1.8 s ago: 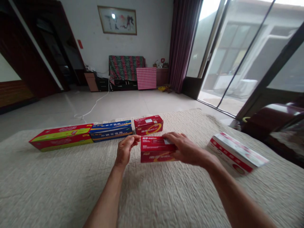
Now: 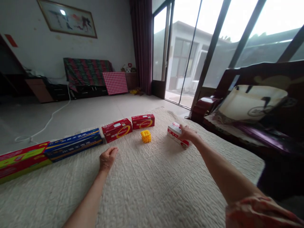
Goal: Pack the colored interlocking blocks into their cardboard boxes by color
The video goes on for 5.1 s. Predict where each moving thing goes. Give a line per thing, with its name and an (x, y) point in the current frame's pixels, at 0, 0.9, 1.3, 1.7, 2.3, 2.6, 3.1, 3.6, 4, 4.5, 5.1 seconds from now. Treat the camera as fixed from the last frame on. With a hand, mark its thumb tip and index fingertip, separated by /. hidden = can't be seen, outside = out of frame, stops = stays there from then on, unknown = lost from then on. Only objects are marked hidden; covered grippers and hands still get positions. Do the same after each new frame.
white and red cardboard box: (178, 136) (107, 217) (110, 215) (111, 212) (108, 216) (110, 215) (115, 211) (116, 206) (118, 205) (119, 205) (119, 203)
left hand: (117, 149)/(118, 149) (108, 196)/(107, 178) (109, 200)/(106, 176) (112, 203)/(105, 172) (111, 204)/(99, 170) (111, 202)/(99, 169) (111, 199)/(101, 168) (111, 201)/(99, 170) (114, 196)/(107, 167) (88, 189)/(99, 175) (99, 186)/(107, 175)
right hand: (177, 137)/(180, 126) (127, 196)/(119, 179) (135, 188)/(121, 179) (132, 187)/(123, 180) (129, 185)/(122, 181) (130, 181)/(123, 179) (126, 167)/(127, 168) (130, 159)/(127, 154) (127, 172)/(129, 161) (141, 165)/(135, 159) (141, 170)/(140, 160)

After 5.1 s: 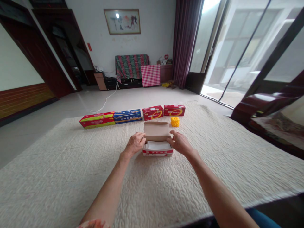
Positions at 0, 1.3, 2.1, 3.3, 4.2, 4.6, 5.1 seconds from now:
white and red cardboard box: (158, 144) (157, 131) (150, 131) stops
yellow window-grid block: hidden hidden hidden (175, 121) (178, 125) (178, 136) (178, 127)
left hand: (144, 139)/(148, 135) (145, 124)/(148, 125) (139, 123)/(141, 125) stops
right hand: (170, 139)/(170, 133) (167, 125)/(164, 123) (161, 124)/(158, 122) (172, 120)/(174, 117) (172, 125)/(173, 120) (176, 137)/(172, 130) (176, 128)/(172, 122)

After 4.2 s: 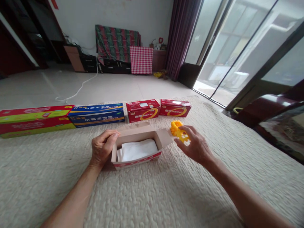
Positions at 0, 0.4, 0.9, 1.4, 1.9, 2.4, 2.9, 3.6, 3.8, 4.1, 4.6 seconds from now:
white and red cardboard box: (137, 149) (137, 149) (139, 149) (132, 154) (136, 151) (140, 149) stops
yellow window-grid block: (183, 136) (180, 151) (184, 140) (135, 145) (130, 152) stops
yellow round-hole block: hidden hidden hidden hidden hidden (177, 126) (179, 122) (151, 141) (149, 145) (147, 147) (147, 147)
right hand: (176, 138)/(178, 128) (181, 159)/(173, 144) (183, 146)/(178, 134) (135, 153)/(125, 142) (140, 141)/(133, 131) (183, 129)/(174, 119) (179, 125)/(172, 117) (154, 147)/(145, 138) (154, 147)/(144, 139) (162, 136)/(153, 127) (183, 130)/(172, 121)

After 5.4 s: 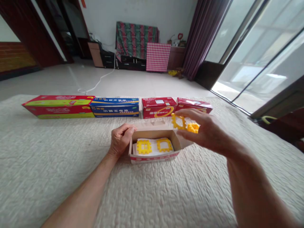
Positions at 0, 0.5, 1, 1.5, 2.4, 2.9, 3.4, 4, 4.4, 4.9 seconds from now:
white and red cardboard box: (154, 146) (145, 149) (155, 145) (154, 146) (153, 147) (153, 147) (154, 146) (154, 147) (155, 146) (145, 150)
yellow open-frame block: (179, 122) (144, 142) (145, 147) (145, 147) (145, 147) (145, 147) (145, 147) (145, 147) (145, 147) hidden
yellow round-hole block: (193, 127) (193, 127) (194, 127) (195, 127) (169, 137) (164, 143) stops
yellow arch-frame block: hidden hidden hidden hidden hidden (195, 129) (195, 129) (195, 129) (178, 122) (145, 142)
right hand: (179, 129)/(174, 115) (147, 149)/(140, 137) (179, 125)/(172, 116) (199, 132)/(188, 122) (170, 145)/(162, 135) (171, 145)/(162, 138) (203, 130)/(191, 119) (200, 133)/(189, 123) (179, 130)/(173, 116) (147, 150)/(140, 137)

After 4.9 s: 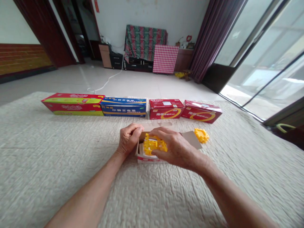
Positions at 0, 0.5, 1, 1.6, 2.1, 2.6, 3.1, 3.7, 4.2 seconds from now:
white and red cardboard box: (152, 151) (160, 148) (159, 148) (157, 149) (160, 148) stops
yellow round-hole block: (163, 145) (163, 145) (167, 146) (166, 150) (170, 147) (170, 147) (170, 147) hidden hidden
yellow open-frame block: (201, 134) (201, 134) (201, 134) (201, 134) (201, 134) (201, 134) (192, 128) (173, 145) (169, 146)
right hand: (155, 151)/(148, 138) (172, 135)/(166, 139) (171, 145)/(169, 148) (166, 143)/(161, 146) (211, 130)/(202, 119) (206, 138)/(197, 127) (196, 134)/(187, 121) (181, 149)/(170, 139) (208, 134)/(195, 123)

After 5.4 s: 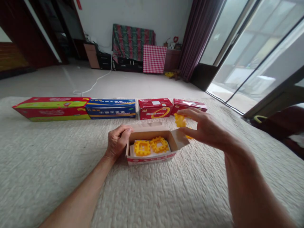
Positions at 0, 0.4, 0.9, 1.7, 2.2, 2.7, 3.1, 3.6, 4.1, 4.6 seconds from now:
white and red cardboard box: (151, 148) (144, 152) (151, 148) stops
yellow solid square block: (180, 120) (143, 144) (143, 147) stops
yellow solid square block: hidden (187, 133) (188, 131) (189, 130) (167, 135) (163, 140) (160, 144) stops
yellow solid square block: hidden hidden hidden hidden hidden hidden hidden (188, 132) (189, 132) (179, 119)
right hand: (181, 128)/(174, 115) (145, 152)/(139, 140) (165, 128)/(159, 121) (192, 134)/(184, 127) (172, 140)/(163, 126) (165, 146)/(156, 136) (167, 146)/(156, 138) (192, 131)/(183, 121) (192, 137)/(185, 130) (182, 127)/(175, 115)

